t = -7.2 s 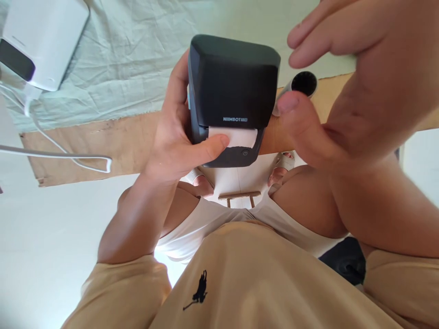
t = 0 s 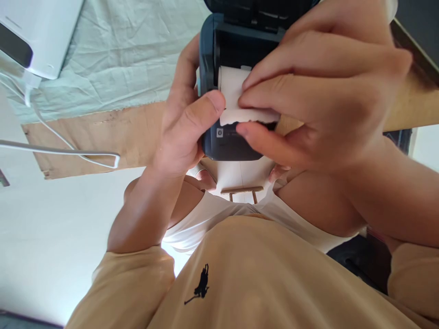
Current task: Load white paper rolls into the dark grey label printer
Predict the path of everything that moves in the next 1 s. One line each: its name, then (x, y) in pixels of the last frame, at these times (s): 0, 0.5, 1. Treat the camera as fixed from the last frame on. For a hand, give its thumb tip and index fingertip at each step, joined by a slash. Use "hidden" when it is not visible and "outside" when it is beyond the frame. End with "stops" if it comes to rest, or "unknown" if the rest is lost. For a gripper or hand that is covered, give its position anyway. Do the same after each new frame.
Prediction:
white paper roll: (240, 93) (247, 101) (240, 123)
left hand: (188, 53)/(228, 13) (233, 131)/(235, 51) unknown

